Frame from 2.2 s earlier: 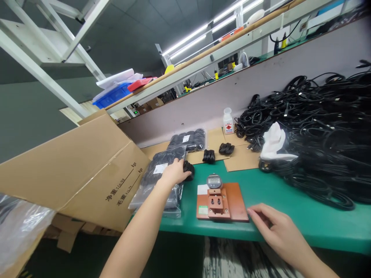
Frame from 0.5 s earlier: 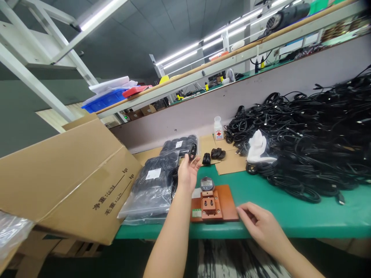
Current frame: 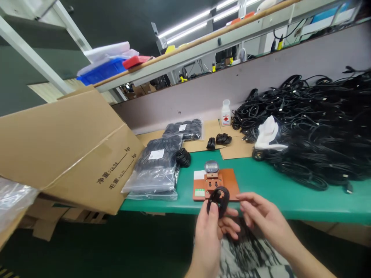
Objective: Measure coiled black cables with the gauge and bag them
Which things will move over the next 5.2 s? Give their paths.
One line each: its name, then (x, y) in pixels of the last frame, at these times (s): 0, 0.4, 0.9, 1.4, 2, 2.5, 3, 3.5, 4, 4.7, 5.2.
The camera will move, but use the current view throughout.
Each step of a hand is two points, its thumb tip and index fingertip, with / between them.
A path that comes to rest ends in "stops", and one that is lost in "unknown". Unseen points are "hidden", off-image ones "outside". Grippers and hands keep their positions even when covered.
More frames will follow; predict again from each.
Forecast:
coiled black cable: (219, 202) (224, 229) (222, 239) (225, 246) (224, 242) (227, 238) (219, 215) (220, 213) (220, 212) (221, 211) (228, 219)
left hand: (213, 201)/(222, 201) (218, 226)/(221, 221) (222, 232)/(222, 232) (221, 236)/(221, 239) (226, 240)/(233, 245) (224, 234)/(229, 250) (217, 215)/(214, 225) (214, 215)/(211, 219) (213, 213)/(211, 218) (215, 211)/(213, 219) (214, 222)/(214, 223)
right hand: (240, 202)/(235, 201) (225, 226)/(228, 232) (225, 240)/(227, 247) (223, 231)/(223, 237) (223, 231)/(224, 242) (222, 215)/(226, 222) (226, 209)/(220, 216) (225, 208)/(212, 198) (227, 209)/(212, 197) (223, 205)/(218, 210) unknown

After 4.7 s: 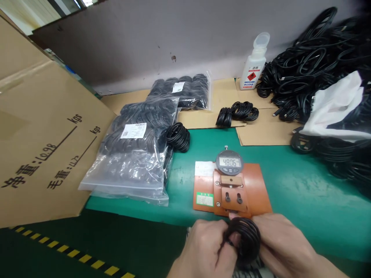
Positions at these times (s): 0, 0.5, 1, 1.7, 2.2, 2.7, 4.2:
coiled black cable: (242, 241) (247, 245) (247, 241) (243, 237) (240, 235) outside outside
left hand: (230, 238)/(226, 251) (225, 245)/(226, 251) (226, 248)/(226, 251) (231, 237)/(229, 251) (235, 233)/(229, 253) outside/(248, 263) outside

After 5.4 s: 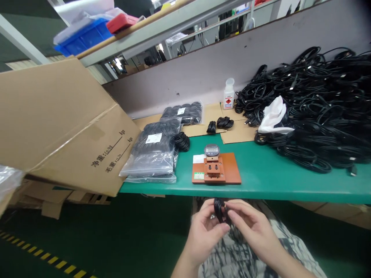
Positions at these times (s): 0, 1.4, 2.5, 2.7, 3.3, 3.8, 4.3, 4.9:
coiled black cable: (220, 211) (222, 219) (218, 203) (215, 196) (215, 192) stops
left hand: (230, 227)/(229, 211) (228, 233)/(219, 202) (223, 216)/(212, 191) (223, 209)/(208, 183) (225, 200)/(211, 181) (225, 200)/(210, 179) (225, 198)/(210, 178) (223, 196)/(210, 175)
right hand: (229, 212)/(224, 209) (222, 210)/(219, 211) (221, 192)/(219, 195) (223, 192)/(210, 186) (223, 188)/(210, 179) (222, 187)/(211, 180) (221, 186)/(212, 179) (221, 185)/(211, 177)

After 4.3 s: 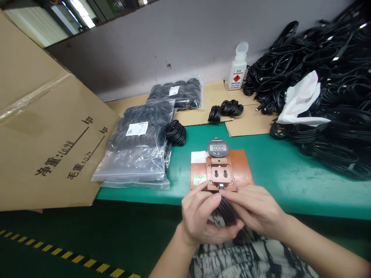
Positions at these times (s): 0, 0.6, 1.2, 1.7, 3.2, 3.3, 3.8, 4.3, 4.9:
coiled black cable: (227, 212) (225, 209) (224, 206) (224, 206) (223, 219) (226, 237) outside outside (307, 232)
left hand: (238, 219)/(221, 197) (236, 217)/(220, 192) (236, 215)/(219, 189) (237, 215)/(218, 188) (238, 237)/(215, 201) (252, 277)/(213, 212) unknown
right hand: (232, 200)/(221, 194) (232, 198)/(219, 191) (233, 198)/(219, 191) (232, 198)/(219, 190) (239, 215)/(226, 212) (247, 223)/(239, 220) outside unknown

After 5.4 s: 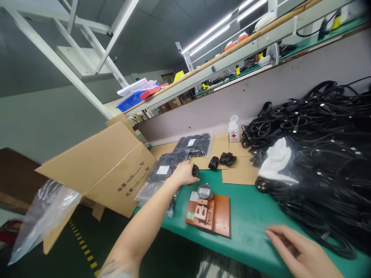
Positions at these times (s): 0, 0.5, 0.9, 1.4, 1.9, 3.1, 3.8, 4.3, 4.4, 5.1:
coiled black cable: (213, 163) (213, 163) (213, 163) (213, 160) (208, 159) (184, 252) (188, 261) (195, 264) (196, 266) (192, 246)
left hand: (199, 180)/(196, 167) (201, 184)/(199, 170) (196, 190)/(199, 174) (218, 165)/(216, 163) (212, 157)/(212, 155) (185, 255)/(191, 247) (193, 276)/(197, 267) outside/(197, 245) outside/(194, 234) (197, 265)/(198, 230)
right hand: (267, 237)/(266, 235) (266, 232)/(267, 230) (265, 230)/(267, 230) (263, 226)/(266, 229) (260, 225)/(263, 229) (191, 256)/(199, 247) (192, 253)/(201, 262) (194, 253)/(198, 258) (195, 254)/(197, 259) (199, 237)/(199, 235)

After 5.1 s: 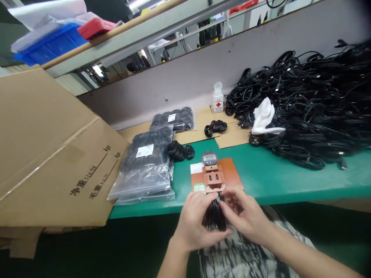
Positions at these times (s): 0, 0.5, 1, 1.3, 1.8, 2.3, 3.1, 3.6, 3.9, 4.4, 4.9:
coiled black cable: (216, 214) (214, 207) (212, 205) (211, 204) (211, 204) (212, 201) (212, 197) (212, 197) (212, 197) (212, 197) (217, 217)
left hand: (227, 229)/(220, 194) (226, 222)/(215, 188) (224, 221)/(210, 186) (224, 218)/(211, 186) (224, 215)/(211, 186) (224, 216)/(209, 183) (225, 215)/(205, 177) (224, 216)/(205, 178) (224, 215)/(205, 178) (224, 216)/(205, 178) (231, 237)/(208, 194)
right hand: (222, 202)/(220, 199) (224, 202)/(214, 198) (224, 200)/(214, 191) (224, 199)/(214, 191) (224, 198)/(215, 192) (224, 197)/(216, 191) (223, 194)/(215, 188) (224, 194)/(214, 186) (224, 194)/(215, 187) (224, 195)/(215, 188) (231, 205)/(222, 198)

